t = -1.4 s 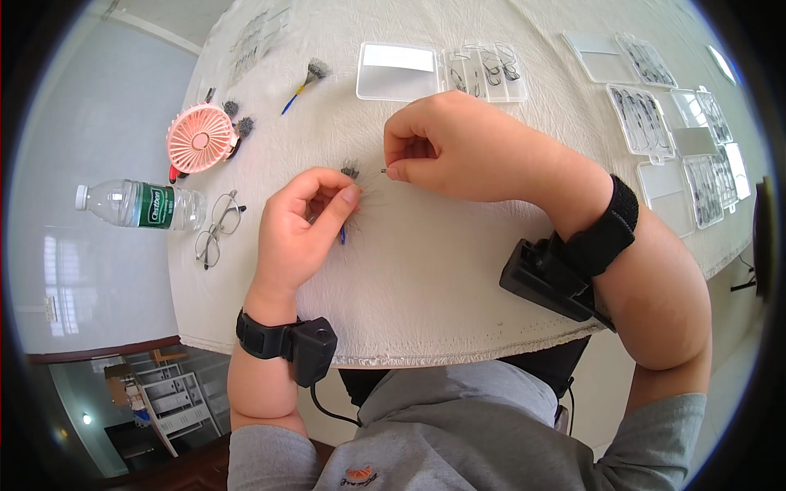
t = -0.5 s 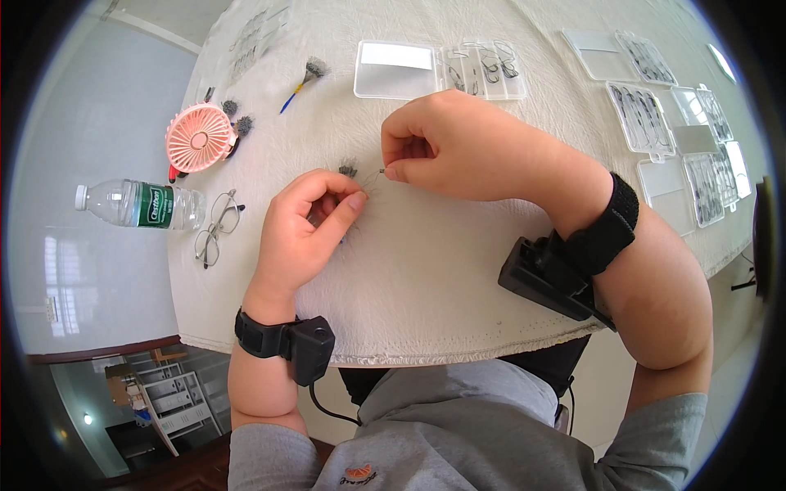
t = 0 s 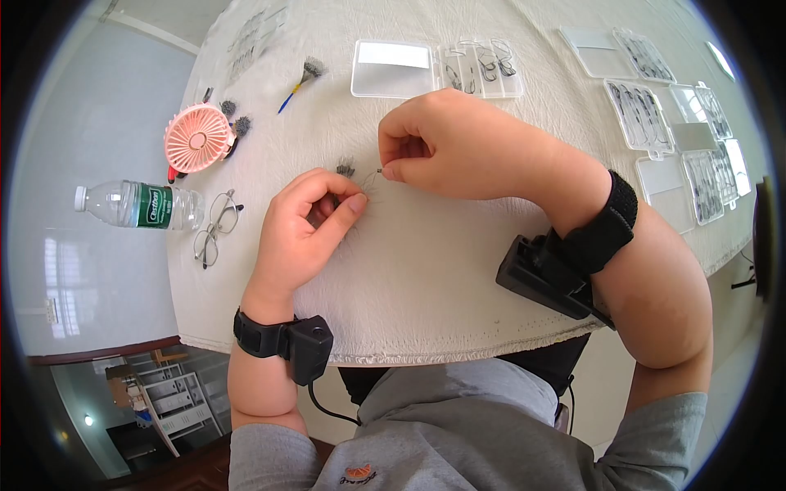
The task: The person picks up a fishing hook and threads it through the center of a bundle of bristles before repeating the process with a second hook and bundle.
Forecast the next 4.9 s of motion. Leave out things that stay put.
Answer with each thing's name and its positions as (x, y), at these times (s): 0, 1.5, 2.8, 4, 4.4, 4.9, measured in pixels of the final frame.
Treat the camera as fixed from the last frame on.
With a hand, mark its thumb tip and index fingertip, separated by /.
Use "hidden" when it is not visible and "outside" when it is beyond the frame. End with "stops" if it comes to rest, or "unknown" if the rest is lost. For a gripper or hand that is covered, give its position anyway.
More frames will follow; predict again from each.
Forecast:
metal fishing hook with line: (381, 171) (380, 165) hidden (387, 205) stops
left hand: (360, 202)/(353, 200) (357, 194)/(353, 195) (352, 202)/(354, 196) (345, 194)/(346, 195) stops
right hand: (406, 169)/(403, 169) (400, 164)/(405, 160) (386, 172)/(387, 168) (366, 176)/(376, 190) (364, 180)/(372, 188) (370, 182)/(382, 188)

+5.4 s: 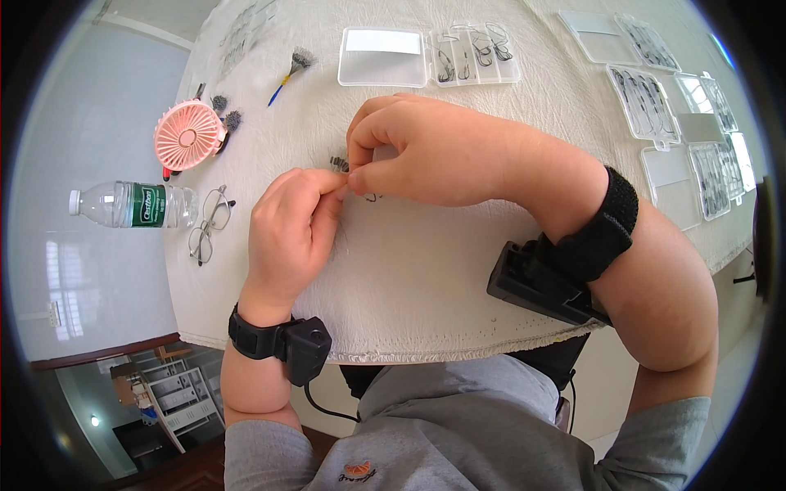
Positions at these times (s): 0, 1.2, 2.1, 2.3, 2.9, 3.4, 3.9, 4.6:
wire bristle bundle with black beads and blue handle: (338, 168) (338, 168) (338, 168) (338, 168) (338, 168) (338, 168) (339, 195) (340, 195)
right hand: (363, 181)/(368, 175) (363, 179)/(359, 182) (379, 177)/(381, 178) (379, 178)/(381, 179) (377, 179)/(380, 176) (379, 176)/(383, 176) stops

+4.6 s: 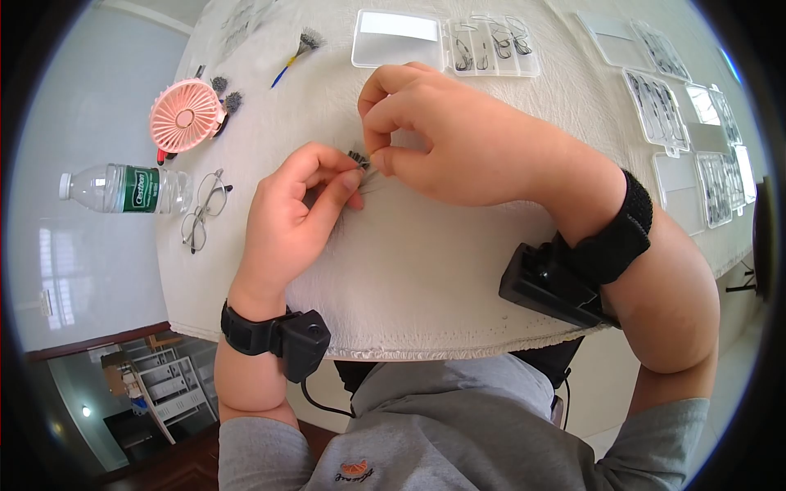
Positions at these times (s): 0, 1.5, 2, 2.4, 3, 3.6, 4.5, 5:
wire bristle bundle with black beads and blue handle: (349, 182) (353, 182) (353, 181) (355, 179) (359, 180) (351, 176) (331, 219) (331, 219)
metal fishing hook with line: hidden hidden hidden hidden hidden hidden (331, 155) (352, 159)
left hand: (354, 173)/(349, 175) (356, 182)/(354, 179) (352, 179)/(347, 181) (353, 177)/(349, 179) (357, 177)/(354, 179) (354, 180)/(350, 182) (319, 165)/(315, 157) (319, 171)/(317, 163)
right hand: (395, 160)/(397, 161) (395, 154)/(398, 151) (394, 155)/(397, 152) (394, 155)/(397, 152) (392, 155)/(398, 152) (384, 148)/(393, 139) (353, 148)/(365, 138) (351, 149)/(358, 132)

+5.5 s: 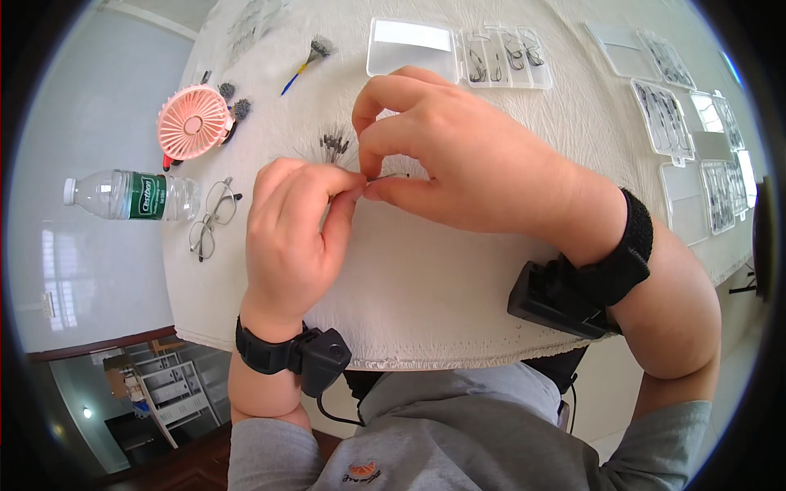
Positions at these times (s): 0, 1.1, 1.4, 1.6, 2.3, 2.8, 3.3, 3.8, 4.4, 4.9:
wire bristle bundle with black beads and blue handle: (332, 155) (332, 155) (332, 155) (332, 155) (332, 155) (332, 155) (332, 155) (345, 202) (353, 209) (349, 214)
left hand: (344, 190)/(351, 181) (357, 229)/(344, 230) (366, 252)/(356, 247) (365, 253)/(355, 247) (363, 254)/(353, 246) (365, 245)/(361, 233) (355, 213)/(354, 209) (345, 213)/(337, 190) (349, 219)/(328, 217) (349, 223)/(328, 224)
right hand: (383, 174)/(384, 169) (401, 214)/(392, 215) (404, 230)/(398, 224) (409, 224)/(399, 223) (415, 219)/(399, 218) (409, 207)/(394, 204) (389, 209)/(382, 195) (399, 193)/(394, 190) (407, 192)/(405, 186) (406, 195)/(408, 184)

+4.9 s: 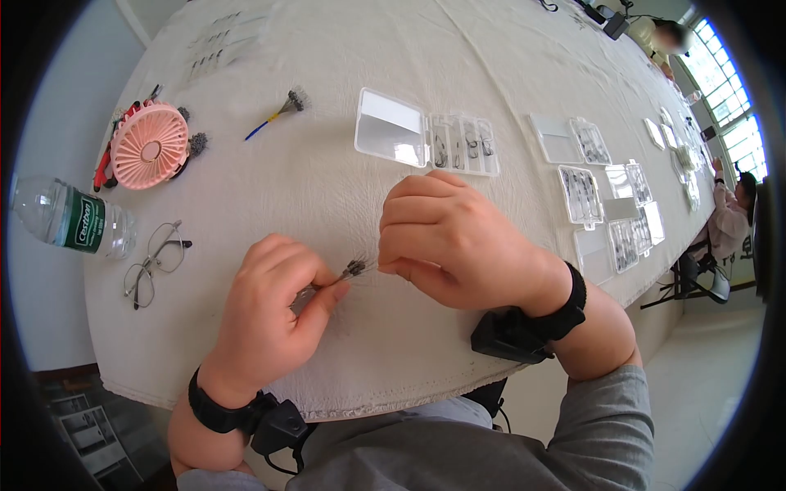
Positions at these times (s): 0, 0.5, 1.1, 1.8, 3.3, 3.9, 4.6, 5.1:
wire bristle bundle with black beads and blue handle: (336, 280) (330, 277) (325, 276) hidden (281, 236) stops
metal fishing hook with line: hidden hidden hidden (372, 252) (360, 271) (382, 273) (377, 266) hidden
left hand: (334, 288)/(317, 288) (335, 288)/(305, 287) (329, 286)/(303, 286) (359, 285)/(350, 247) (378, 291)/(364, 282) (379, 288)/(371, 288) (372, 278)/(370, 279) (378, 290)/(371, 288)
right hand: (395, 267)/(400, 258) (398, 262)/(405, 256) (404, 252)/(411, 245) (392, 260)/(393, 254) (388, 265)/(373, 274) (388, 232)/(381, 238) (391, 223)/(384, 229) (398, 221)/(394, 225)

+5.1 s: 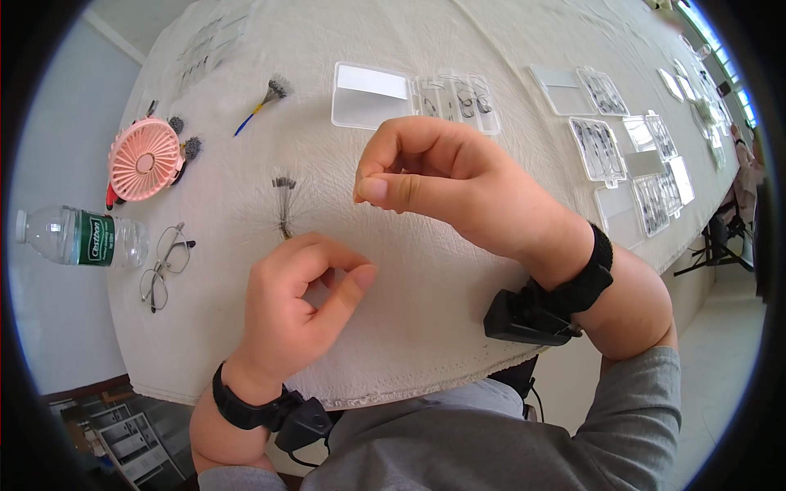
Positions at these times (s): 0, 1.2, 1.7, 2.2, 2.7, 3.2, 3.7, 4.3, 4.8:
metal fishing hook with line: hidden (456, 88) (467, 84) (466, 79) (449, 86) (444, 86) (434, 89) (448, 111) (448, 115)
left hand: (366, 270)/(360, 269) (239, 239)/(244, 248) (254, 243)/(254, 256) (264, 242)/(261, 255) (135, 247)/(171, 278) (156, 246)/(186, 287) (167, 240)/(190, 287) (174, 243)/(199, 278) (180, 247)/(207, 263)
right hand: (364, 191)/(364, 197) (465, 57)/(461, 60) (471, 54)/(468, 56) (470, 51)/(468, 55) (455, 66)/(452, 68) (454, 76)/(452, 77) (452, 86)/(452, 87) stops

